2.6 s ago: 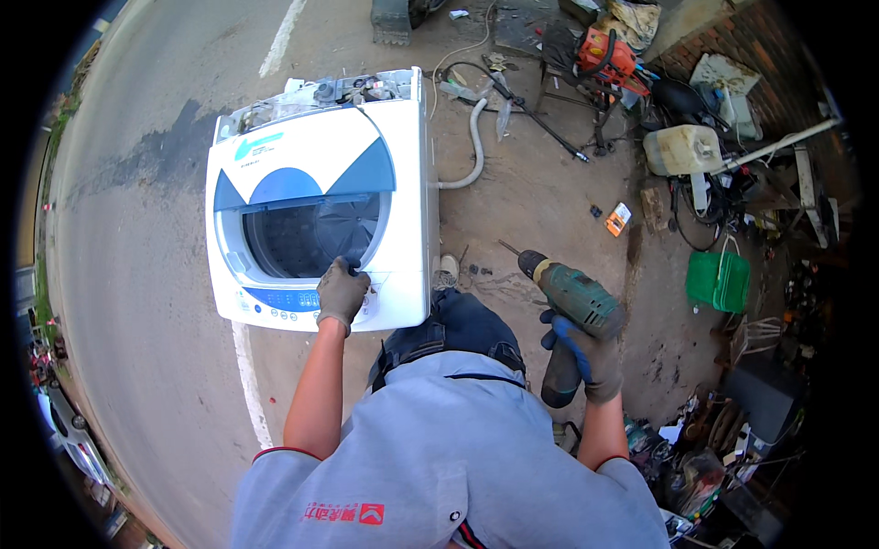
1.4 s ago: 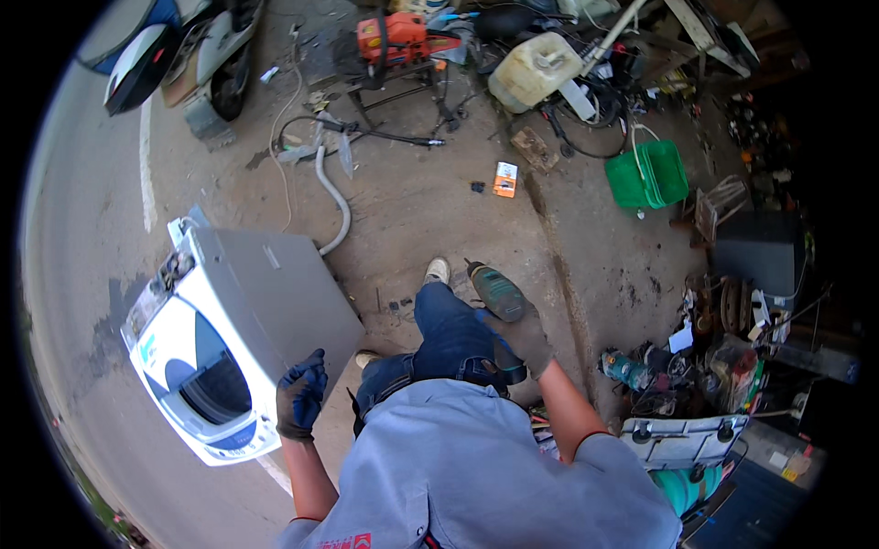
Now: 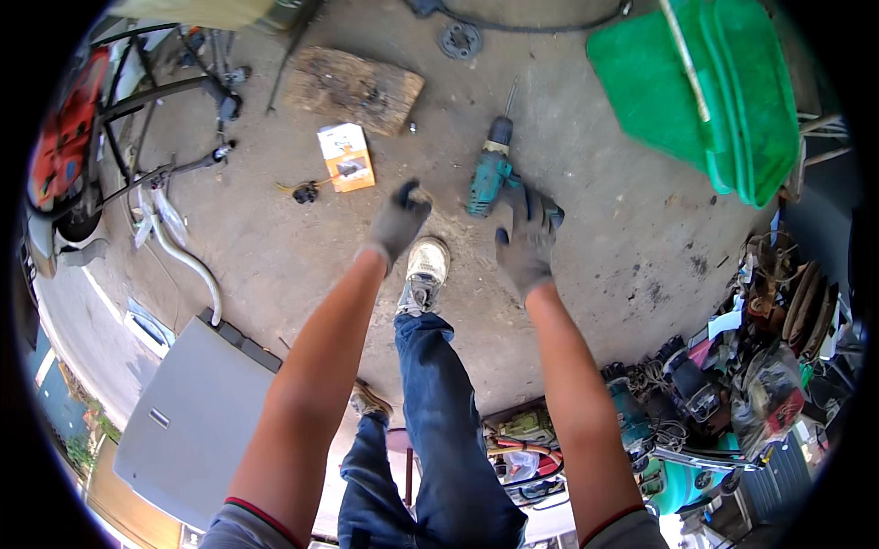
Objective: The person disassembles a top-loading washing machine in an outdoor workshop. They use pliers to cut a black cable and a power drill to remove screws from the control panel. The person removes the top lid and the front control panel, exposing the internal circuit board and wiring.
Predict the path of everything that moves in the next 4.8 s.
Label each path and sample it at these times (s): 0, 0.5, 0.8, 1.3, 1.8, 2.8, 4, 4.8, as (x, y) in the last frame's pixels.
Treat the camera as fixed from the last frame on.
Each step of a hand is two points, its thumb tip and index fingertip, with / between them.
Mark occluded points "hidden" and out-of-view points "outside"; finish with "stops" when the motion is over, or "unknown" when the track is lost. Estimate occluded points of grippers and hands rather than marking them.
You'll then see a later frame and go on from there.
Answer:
washing machine control panel with green circuit board: (225, 536) (225, 536) (225, 536) (225, 536) (224, 542) (231, 524) (237, 512) (225, 537)
left hand: (426, 203)/(418, 181) (299, 480)/(300, 469) (310, 515)/(313, 511) (256, 525)/(255, 519) (214, 509)/(206, 506) (214, 508)/(205, 504) (218, 504)/(210, 498) (217, 510)/(207, 505)
right hand: (501, 231)/(523, 185) (390, 407)/(396, 373) (269, 493)/(257, 473) (219, 494)/(213, 475) (217, 515)/(207, 508) (218, 517)/(211, 514) (222, 543)/(219, 545) (252, 523)/(221, 512)

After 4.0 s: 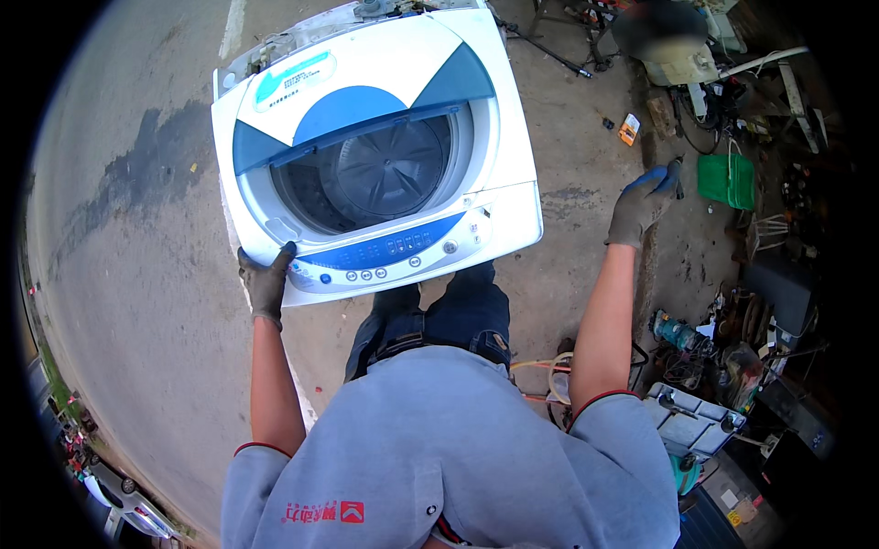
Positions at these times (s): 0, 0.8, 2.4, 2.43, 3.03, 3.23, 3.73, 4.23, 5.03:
washing machine control panel with green circuit board: (387, 257) (374, 260) (391, 255) (391, 255) (396, 254) (383, 259) (407, 253) (392, 254) (422, 261)
left hand: (289, 249)/(242, 248) (294, 250)/(239, 247) (288, 247)/(241, 247) (288, 246)/(241, 246) (320, 238)/(278, 213) (466, 241)/(435, 191) (485, 220)/(446, 195) (478, 225)/(452, 196) (475, 209)/(442, 180)
right hand: (635, 167)/(651, 159) (456, 267)/(414, 215) (625, 166)/(640, 155) (616, 167)/(632, 157) (532, 184)/(542, 163) (540, 187)/(545, 171) (519, 226)/(535, 205) (515, 213)/(540, 205) (510, 183)/(531, 185)

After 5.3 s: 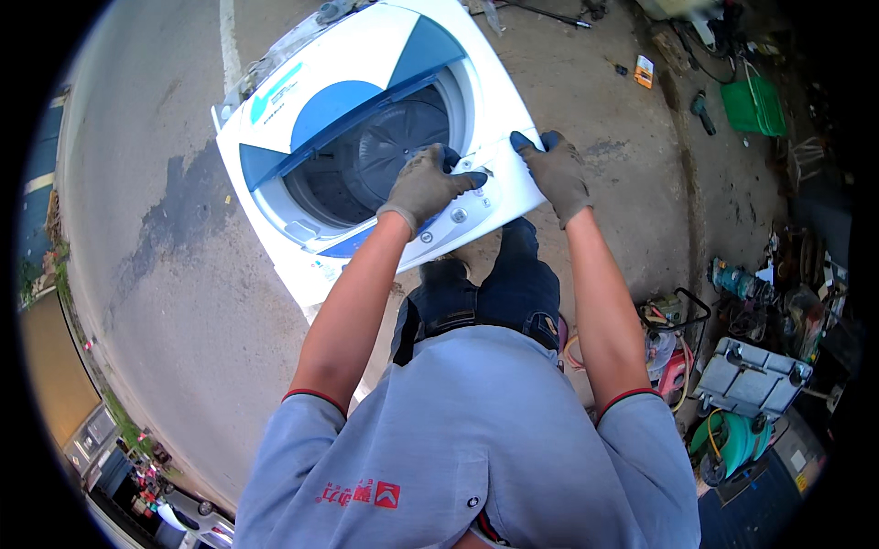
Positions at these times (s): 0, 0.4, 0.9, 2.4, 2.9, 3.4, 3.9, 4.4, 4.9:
washing machine control panel with green circuit board: (415, 231) (404, 236) (414, 243) (401, 247) (412, 262) (429, 249) (438, 250) stops
left hand: (467, 180)/(440, 161) (308, 255)/(290, 269) (318, 253)/(289, 269) (268, 272)/(275, 280) (257, 337)/(276, 332) (267, 332)/(280, 308) (279, 328)/(289, 307) stops
right hand: (517, 142)/(542, 145) (532, 163)/(546, 153) (551, 178)/(554, 169) (554, 166)/(555, 154) (593, 206)/(593, 188) (586, 217)/(589, 193) (575, 230)/(582, 202) stops

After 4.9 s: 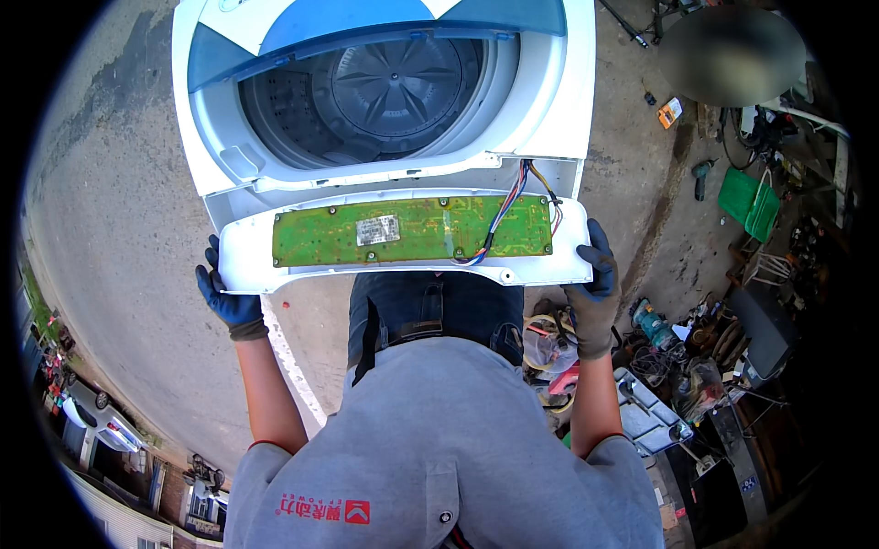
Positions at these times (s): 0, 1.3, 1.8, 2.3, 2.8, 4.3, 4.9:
left hand: (197, 272)/(205, 256) (200, 253)/(219, 232) (198, 248)/(219, 230) (199, 247)/(208, 228) (205, 246)/(203, 230) (192, 254)/(209, 237) (189, 253)/(205, 237)
right hand: (558, 274)/(579, 249) (572, 265)/(593, 235) (570, 263)/(590, 230) (570, 260)/(594, 223) (570, 259)/(596, 220) (554, 270)/(580, 240) (551, 271)/(576, 241)

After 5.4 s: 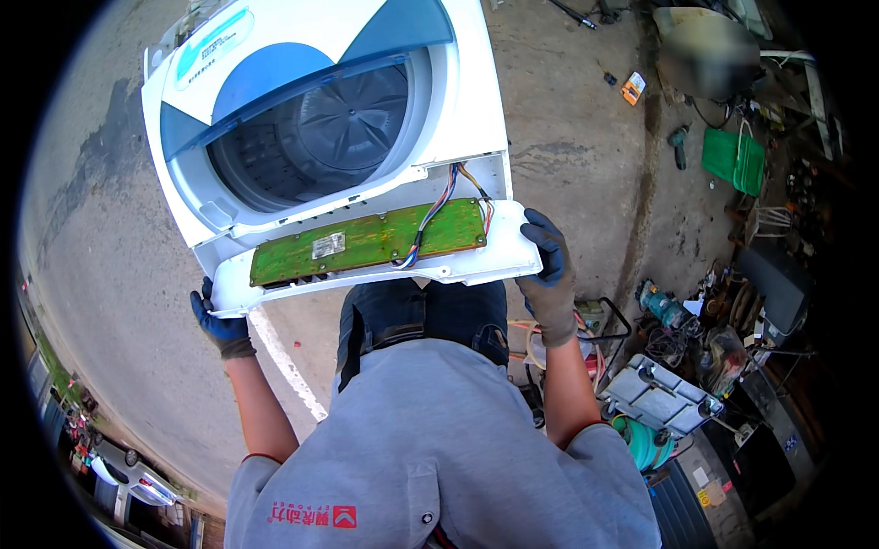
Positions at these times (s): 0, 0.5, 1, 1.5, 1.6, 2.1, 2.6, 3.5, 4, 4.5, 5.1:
washing machine control panel with green circuit board: (367, 251) (366, 251) (365, 252) (359, 255) (358, 256) (356, 257) (354, 258) (344, 251) stops
left hand: (192, 297)/(203, 284) (193, 297)/(204, 285) (192, 296)/(205, 286) (196, 294)/(211, 280) (197, 294)/(212, 280) (199, 296)/(212, 284) (202, 293)/(217, 298) (212, 285)/(225, 293) (210, 283)/(225, 291) (210, 280)/(221, 287) (206, 285)/(213, 278)
right hand: (509, 263)/(525, 230) (511, 261)/(526, 228) (513, 259)/(527, 225) (514, 256)/(531, 223) (513, 257)/(531, 223) (516, 254)/(532, 226) (522, 245)/(532, 228) (528, 230)/(531, 218) (526, 226)/(530, 211) (524, 226)/(528, 209) (515, 239)/(538, 201)

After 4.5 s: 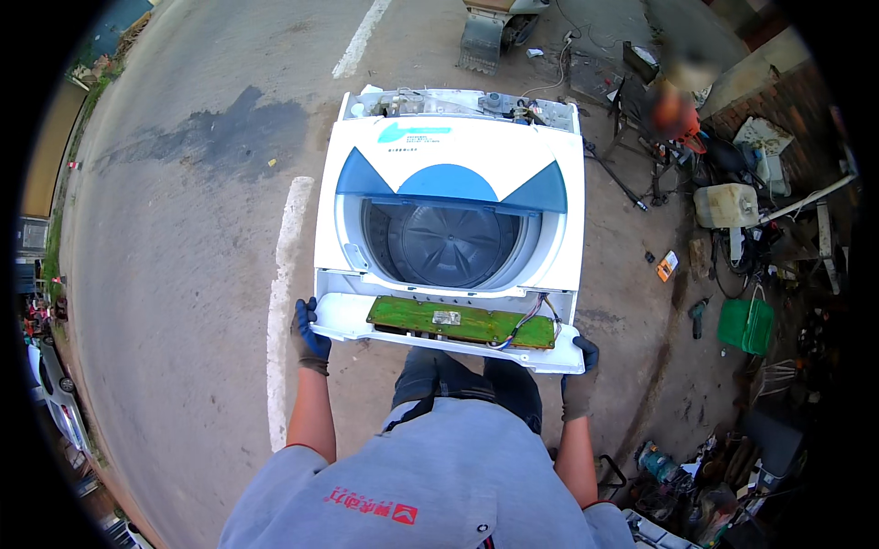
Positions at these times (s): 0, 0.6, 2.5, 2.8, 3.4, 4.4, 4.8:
washing machine control panel with green circuit board: (449, 327) (449, 328) (474, 319) stops
left hand: (299, 304)/(306, 314) (297, 304)/(305, 304) (527, 375)/(521, 360) (631, 395)/(631, 377) (694, 328)/(695, 321) (581, 478)/(563, 479) (555, 445)/(553, 447)
right hand: (569, 352)/(575, 340) (562, 358)/(584, 334) (608, 396)/(611, 384) (635, 384)/(637, 374) (682, 374)/(684, 372) (684, 325)/(688, 320) (695, 317)/(695, 309)

